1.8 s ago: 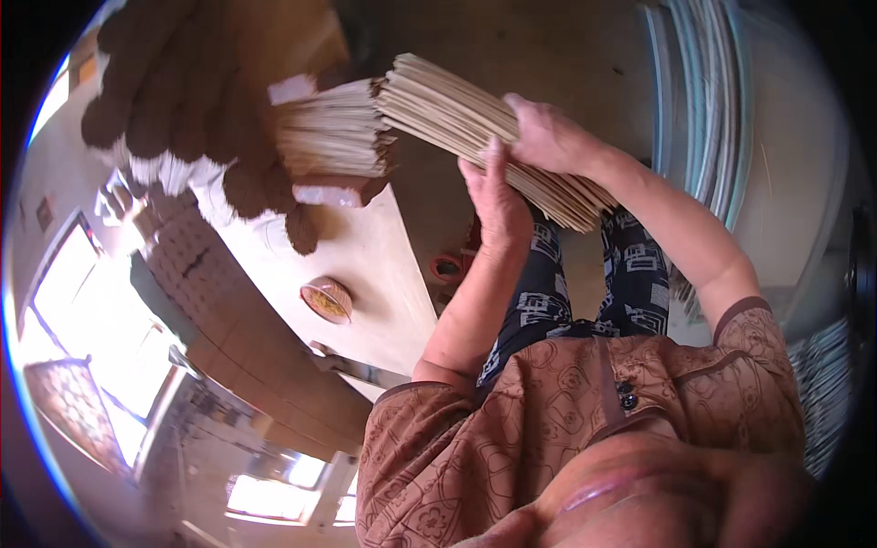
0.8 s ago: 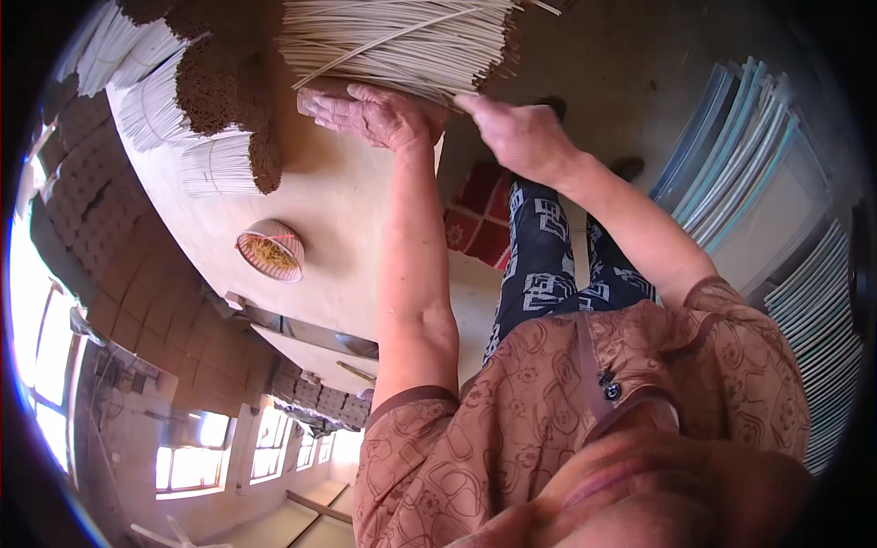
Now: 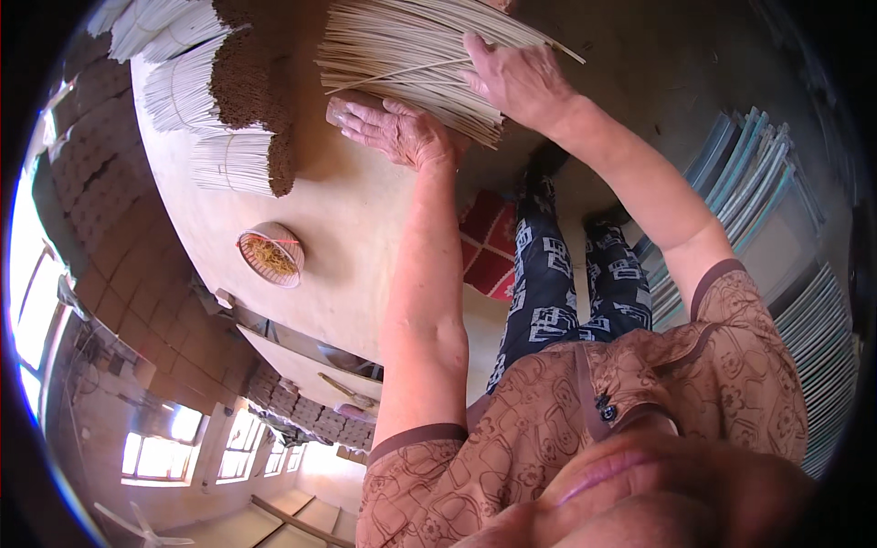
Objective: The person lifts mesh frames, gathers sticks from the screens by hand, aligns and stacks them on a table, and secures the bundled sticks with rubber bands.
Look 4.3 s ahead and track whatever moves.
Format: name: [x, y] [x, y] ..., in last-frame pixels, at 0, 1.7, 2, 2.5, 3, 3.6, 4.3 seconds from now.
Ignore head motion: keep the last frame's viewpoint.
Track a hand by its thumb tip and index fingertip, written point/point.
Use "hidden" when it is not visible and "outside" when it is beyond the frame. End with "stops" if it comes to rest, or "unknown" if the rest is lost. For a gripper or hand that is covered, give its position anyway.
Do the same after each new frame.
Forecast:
green-edged mesh frame: [778, 247] [778, 247] [721, 317] [717, 287] [759, 333] hidden hidden
left hand: [387, 99]/[340, 102] [520, 192]/[509, 188] [681, 267]/[670, 261] [689, 258]/[675, 265] [708, 290]/[695, 301] [816, 384]/[819, 326] unknown
right hand: [474, 74]/[483, 62] [629, 340]/[621, 338] [612, 345]/[603, 349] [604, 361]/[600, 348] [600, 391]/[599, 385] [742, 416]/[755, 398] [715, 341]/[708, 331]

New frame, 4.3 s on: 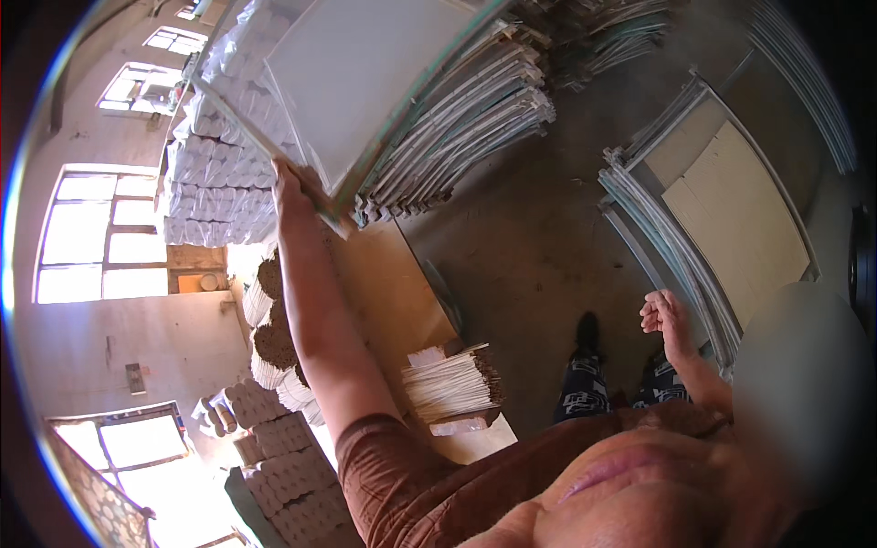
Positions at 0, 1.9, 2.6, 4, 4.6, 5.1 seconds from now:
green-edged mesh frame: [343, 68] [424, 42] hidden hidden hidden hidden
left hand: [271, 158]/[295, 167] [516, 239]/[516, 231] [677, 313]/[679, 320] [712, 251]/[708, 263] [725, 249]/[721, 260] [693, 258]/[711, 228]
right hand: [657, 294]/[648, 301] [707, 288]/[702, 296] [618, 170]/[610, 155] [741, 197]/[742, 195] [736, 257]/[743, 258] [718, 274]/[740, 244]

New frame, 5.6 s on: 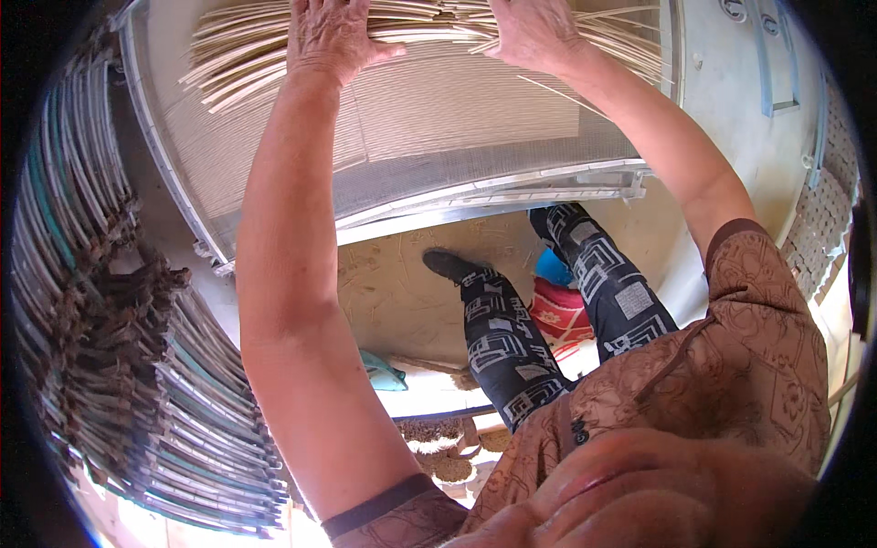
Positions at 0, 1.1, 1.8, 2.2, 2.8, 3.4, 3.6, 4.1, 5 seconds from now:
bundle of thin tan sticks: [425, 25] [382, 97] [377, 84] [361, 94] [400, 205] [432, 428] [447, 440] [437, 430] [427, 434]
left hand: [402, 54]/outside [450, 103]/[423, 55] [449, 166]/[365, 165] [392, 109]/[378, 106] [403, 204]/[394, 183] [426, 450]/[420, 429] [441, 458]/[434, 444] [446, 444]/[445, 433] [458, 445]/[480, 441]
right hand: [468, 51]/outside [326, 31]/outside [521, 56]/[535, 46] outside [390, 195]/[405, 164] [418, 450]/[415, 420] [433, 469]/[424, 443] [425, 460]/[410, 449] [396, 433]/[385, 410]

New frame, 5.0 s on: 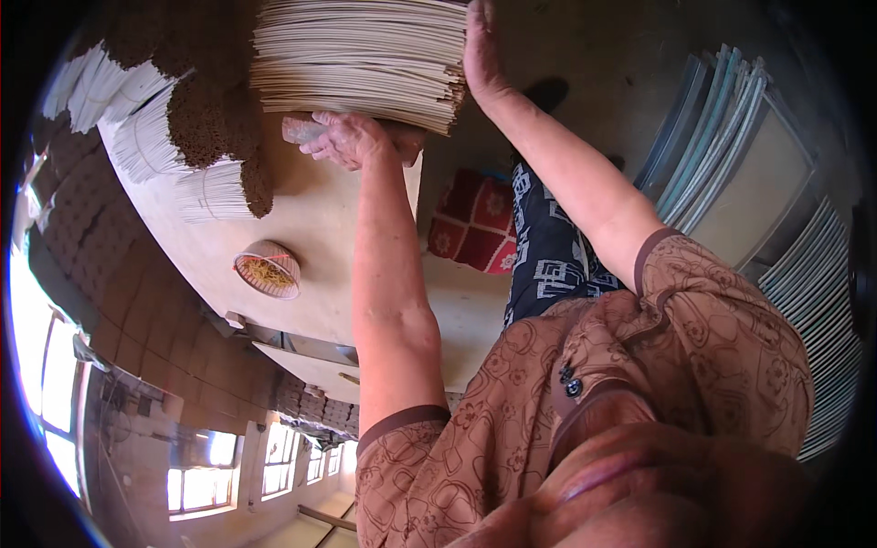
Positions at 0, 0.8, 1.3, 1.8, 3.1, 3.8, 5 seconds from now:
bundle of thin tan sticks: [363, 55] [345, 66] hidden hidden hidden hidden hidden
gray-edged mesh frame: [761, 185] [761, 185] [761, 185] [761, 185] [786, 268] hidden hidden
left hand: [313, 120]/[300, 161] [302, 131]/[291, 169] [377, 124]/[344, 102] [436, 151]/[433, 156] [708, 251]/[701, 228] unknown
right hand: [468, 11]/outside [472, 31]/[479, 25] [566, 72]/[555, 72] [674, 252]/[667, 251] [642, 347]/[638, 340] [788, 369]/[810, 346] [751, 240]/[740, 228]

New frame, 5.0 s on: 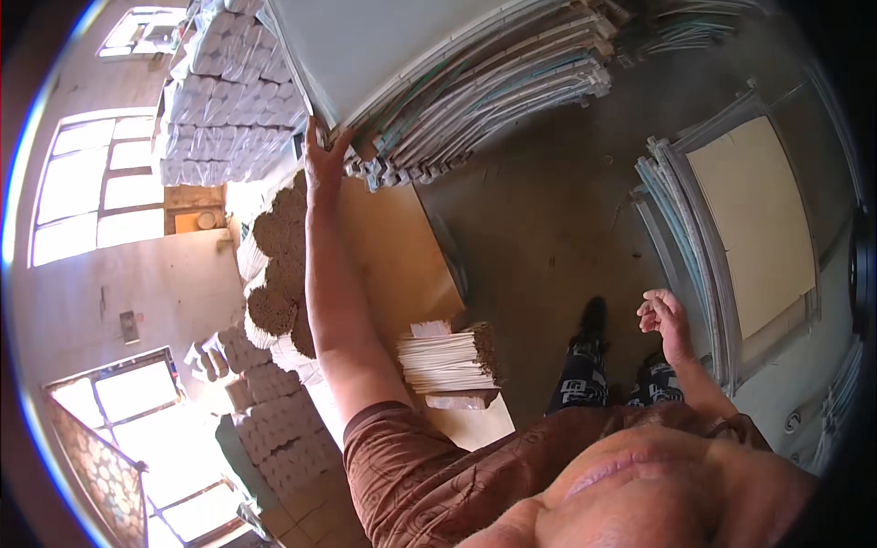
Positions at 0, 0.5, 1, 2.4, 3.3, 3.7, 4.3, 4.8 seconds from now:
gray-edged mesh frame: [397, 34] [351, 19] [351, 19] hidden hidden hidden hidden hidden
bundle of thin tan sticks: [754, 219] [754, 219] [754, 219] [707, 248] [709, 240] [707, 241] [715, 245] [721, 247]
gray-edged mesh frame: [747, 226] [747, 226] [747, 226] [687, 249] stops
left hand: [334, 131]/[306, 117] [285, 176]/[291, 167] [623, 275]/[626, 277] [650, 273]/[648, 273] [656, 267]/[653, 278] [684, 251]/[683, 264] [676, 281]/[675, 297] [678, 297]/[672, 283]
right hand: [655, 297]/[646, 298] [645, 308]/[634, 310] [725, 279]/[723, 282] [746, 361]/[738, 363] [745, 183]/[753, 182] [715, 211]/[721, 212] [716, 263]/[724, 249] [687, 293]/[711, 261]

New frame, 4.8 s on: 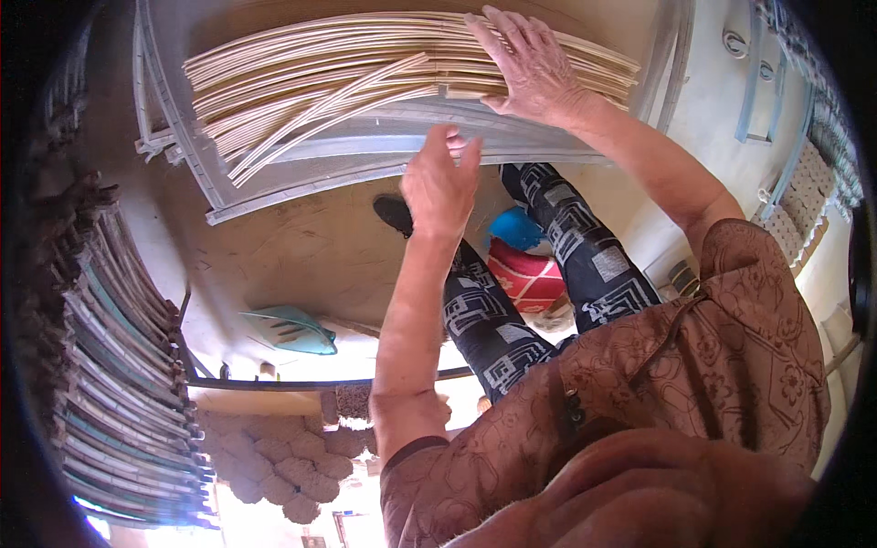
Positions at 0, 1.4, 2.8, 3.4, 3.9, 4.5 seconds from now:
bundle of thin tan sticks: [411, 66] [369, 64] [378, 312] [380, 431] [388, 431] [382, 416]
left hand: [478, 141]/[446, 122] [448, 77]/[439, 17] [393, 331]/[380, 295] [388, 449]/[381, 426] [392, 446]/[387, 433] [394, 423]/[403, 428]
right hand: [490, 96]/[469, 19] outside [371, 335]/[356, 274] [378, 449]/[362, 429] [389, 453]/[373, 433] [366, 431]/[346, 432]

